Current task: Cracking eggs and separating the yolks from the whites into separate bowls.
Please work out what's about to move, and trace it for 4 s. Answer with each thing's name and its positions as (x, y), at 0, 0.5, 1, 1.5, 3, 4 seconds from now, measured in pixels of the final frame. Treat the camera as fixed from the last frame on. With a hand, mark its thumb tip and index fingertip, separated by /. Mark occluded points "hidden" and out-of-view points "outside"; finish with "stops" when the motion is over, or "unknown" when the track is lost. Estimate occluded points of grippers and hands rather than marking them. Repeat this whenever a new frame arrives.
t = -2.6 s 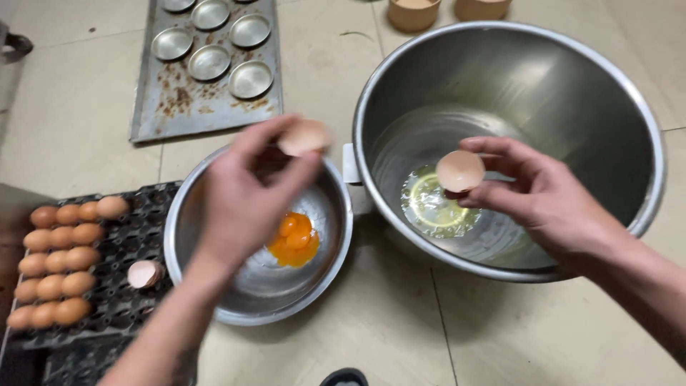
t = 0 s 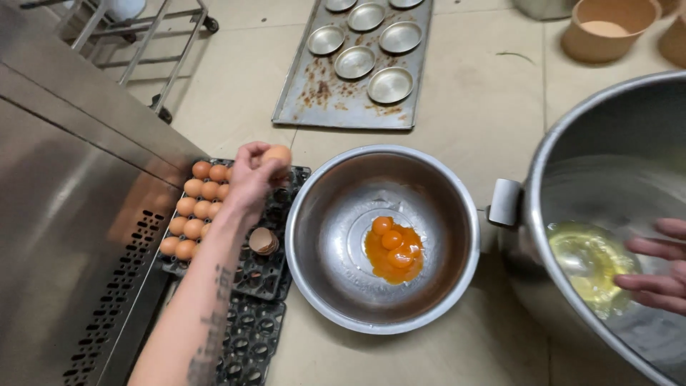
brown egg: (277, 158) (508, 219) (583, 264) (649, 324) (623, 321) outside
left hand: (283, 164)/(269, 147) (500, 217)/(517, 178) (595, 286)/(589, 221) (613, 360)/outside (582, 353)/(674, 335) outside
right hand: (668, 264)/(647, 224) (632, 314)/(592, 277) (608, 354)/(572, 313) (610, 366)/(576, 332) (609, 365)/(573, 332) outside

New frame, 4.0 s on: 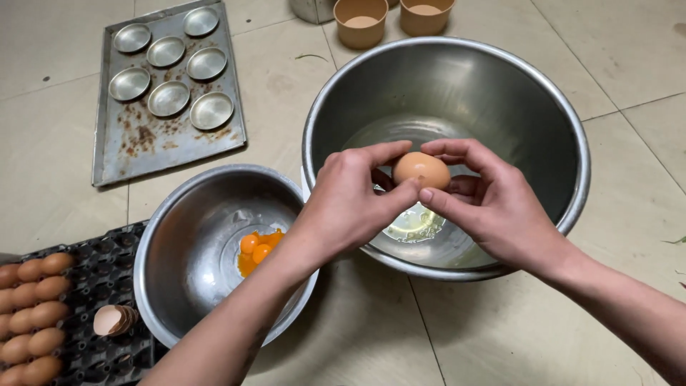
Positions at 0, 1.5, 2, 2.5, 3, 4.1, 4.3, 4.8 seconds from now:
brown egg: (421, 173) (428, 176) (429, 168) (434, 148) (425, 144) (433, 154) (406, 153) (389, 153)
left hand: (416, 185)/(412, 147) (428, 193)/(432, 159) (426, 183)/(422, 149) (415, 158)/(411, 131) (408, 156)/(408, 115) (416, 178)/(425, 132) (404, 173)/(411, 130) (388, 169)/(411, 121)
right hand: (424, 194)/(423, 153) (432, 191)/(428, 170) (438, 181)/(432, 154) (451, 157)/(447, 115) (437, 173)/(439, 124) (437, 174)/(433, 123) (452, 169)/(450, 117) (436, 183)/(437, 140)

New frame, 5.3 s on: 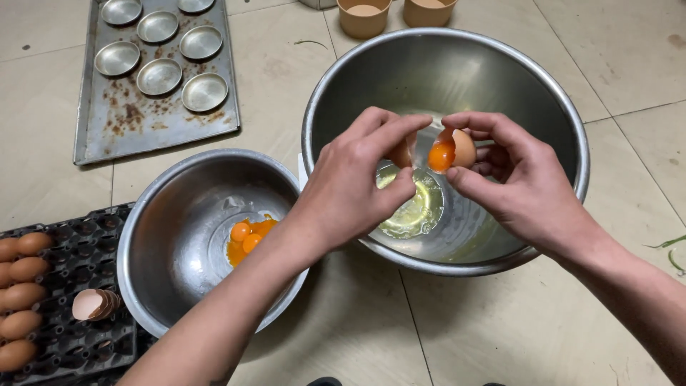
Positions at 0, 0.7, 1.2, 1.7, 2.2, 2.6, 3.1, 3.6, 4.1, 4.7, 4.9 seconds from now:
brown egg: (402, 149) (424, 154) (413, 145) (394, 147) (423, 159) (403, 146) (394, 139) (392, 136) (388, 135) (393, 140) (388, 142)
left hand: (403, 173)/(432, 121) (419, 174)/(431, 127) (410, 169)/(429, 119) (398, 167)/(419, 118) (417, 179)/(435, 129) (398, 167)/(412, 120) (397, 156)/(399, 112) (394, 152)/(395, 112) (388, 152)/(392, 109) (390, 158)/(396, 114) (387, 157)/(392, 115)
right hand: (448, 173)/(443, 127) (446, 172)/(441, 119) (442, 177)/(445, 133) (448, 177)/(446, 132) (448, 172)/(440, 124) (447, 182)/(437, 109) (429, 213)/(414, 141) (428, 214)/(407, 140) (437, 194)/(435, 114) (432, 201)/(414, 140) (435, 196)/(430, 123)

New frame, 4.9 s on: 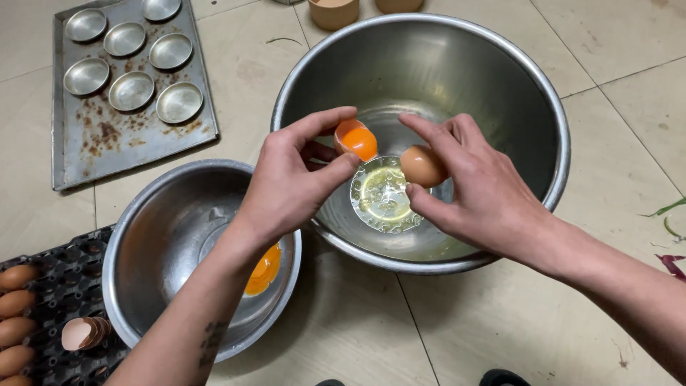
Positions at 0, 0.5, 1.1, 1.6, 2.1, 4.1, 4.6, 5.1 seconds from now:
brown egg: (356, 140) (354, 138) (324, 129) (196, 232) (186, 190) (77, 329) stops
left hand: (355, 158)/(358, 112) (356, 154)/(356, 111) (321, 147)/(315, 92) (203, 240)/(197, 204) (194, 198)/(177, 173) outside (53, 377)/(19, 370) (63, 272)/(31, 251)
right hand: (411, 192)/(399, 116) (402, 210)/(371, 138) (423, 169)/(417, 109) (408, 183)/(399, 146) (411, 193)/(400, 141) unknown

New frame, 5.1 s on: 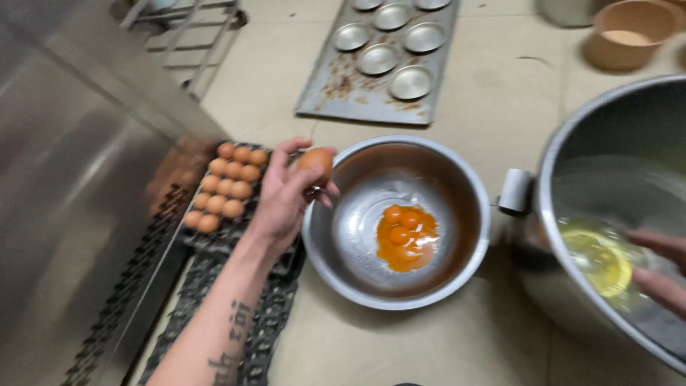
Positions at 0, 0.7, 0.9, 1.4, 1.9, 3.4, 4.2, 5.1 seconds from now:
brown egg: (315, 165) (682, 251) outside outside outside outside outside outside
left hand: (322, 170)/(309, 145) (613, 277)/(664, 235) (617, 298)/outside (611, 308)/(676, 289) (610, 307)/(672, 285) (630, 286)/(684, 260) outside outside
right hand: (636, 274)/(632, 236) (590, 325)/(571, 274) (592, 329)/(571, 287) (587, 329)/(578, 313) (591, 328)/(571, 300) (605, 322)/(577, 273) outside outside

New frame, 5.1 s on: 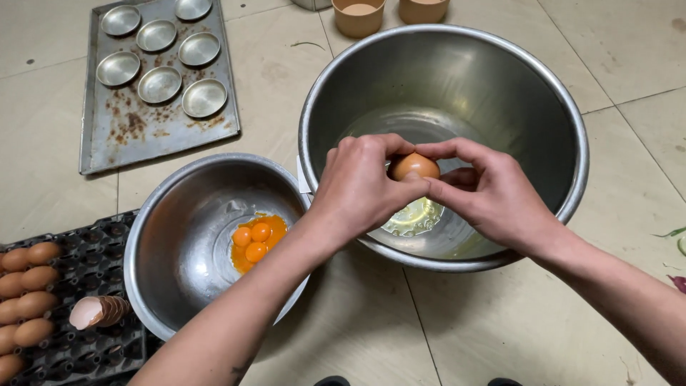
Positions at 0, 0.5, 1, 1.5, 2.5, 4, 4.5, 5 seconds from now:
brown egg: (415, 169) (419, 170) (421, 166) (423, 163) (426, 157) (400, 127) (413, 139) (377, 105)
left hand: (436, 184)/(420, 154) (428, 185)/(420, 154) (429, 181)/(425, 153) (431, 175)/(424, 153) (429, 165)/(420, 148) (397, 137)/(394, 110) (406, 160)/(416, 116) (370, 133)/(382, 82)
right hand: (418, 184)/(411, 156) (423, 186)/(416, 152) (430, 179)/(422, 157) (435, 173)/(426, 154) (435, 165)/(428, 143) (443, 170)/(436, 127) (430, 174)/(433, 135) (443, 165)/(447, 123)

